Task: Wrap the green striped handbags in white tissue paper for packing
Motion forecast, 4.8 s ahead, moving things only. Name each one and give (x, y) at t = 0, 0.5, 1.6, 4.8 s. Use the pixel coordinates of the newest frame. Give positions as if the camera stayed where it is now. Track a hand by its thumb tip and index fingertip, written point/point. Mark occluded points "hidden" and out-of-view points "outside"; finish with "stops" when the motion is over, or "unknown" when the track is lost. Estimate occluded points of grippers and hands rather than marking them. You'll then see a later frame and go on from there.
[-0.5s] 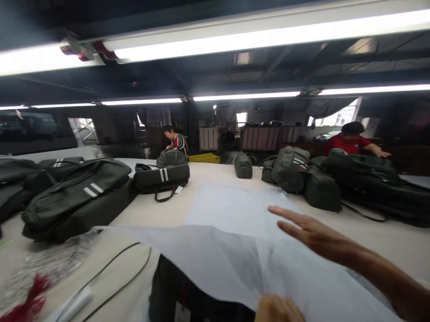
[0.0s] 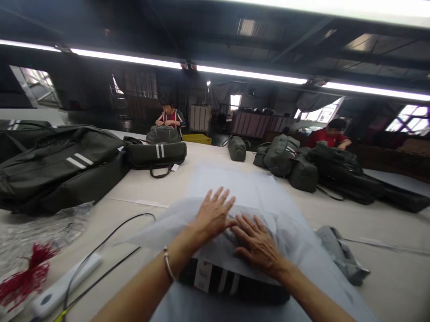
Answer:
green handbag with white stripes: (228, 264) (219, 258) (235, 284) (210, 215)
white tissue paper sheet: (225, 234) (222, 234) (241, 242) (218, 220)
left hand: (237, 230)/(235, 207) (184, 243)/(187, 213) (236, 273)/(247, 247) unknown
right hand: (237, 248)/(232, 224) (226, 259)/(222, 238) outside (267, 214)/(269, 225)

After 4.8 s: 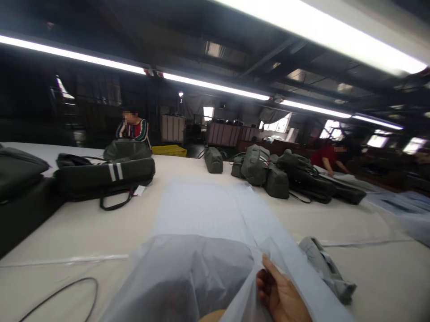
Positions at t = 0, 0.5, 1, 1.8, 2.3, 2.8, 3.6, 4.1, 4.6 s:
green handbag with white stripes: (191, 286) (191, 286) (191, 286) (225, 307) (242, 279) (255, 283) (280, 276) (279, 283) (263, 285)
white tissue paper sheet: (198, 277) (198, 306) (182, 298) (231, 292) (237, 273) (260, 275) (265, 279) (260, 281) (247, 279)
right hand: (263, 257)/(265, 268) (258, 255)/(260, 258) (258, 252)/(258, 256) outside unknown

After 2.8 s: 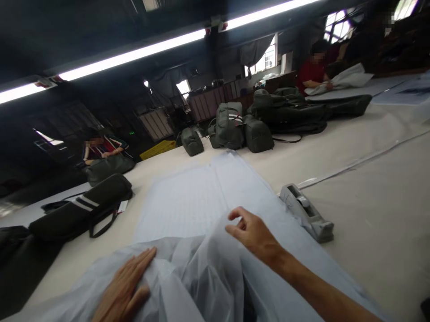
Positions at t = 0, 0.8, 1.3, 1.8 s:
green handbag with white stripes: (171, 295) (174, 296) (162, 311) outside
white tissue paper sheet: (181, 282) (186, 284) (177, 291) (155, 299)
left hand: (150, 286)/(154, 252) (161, 265)/(161, 264) (159, 263)/(161, 263) (159, 260)/(163, 264)

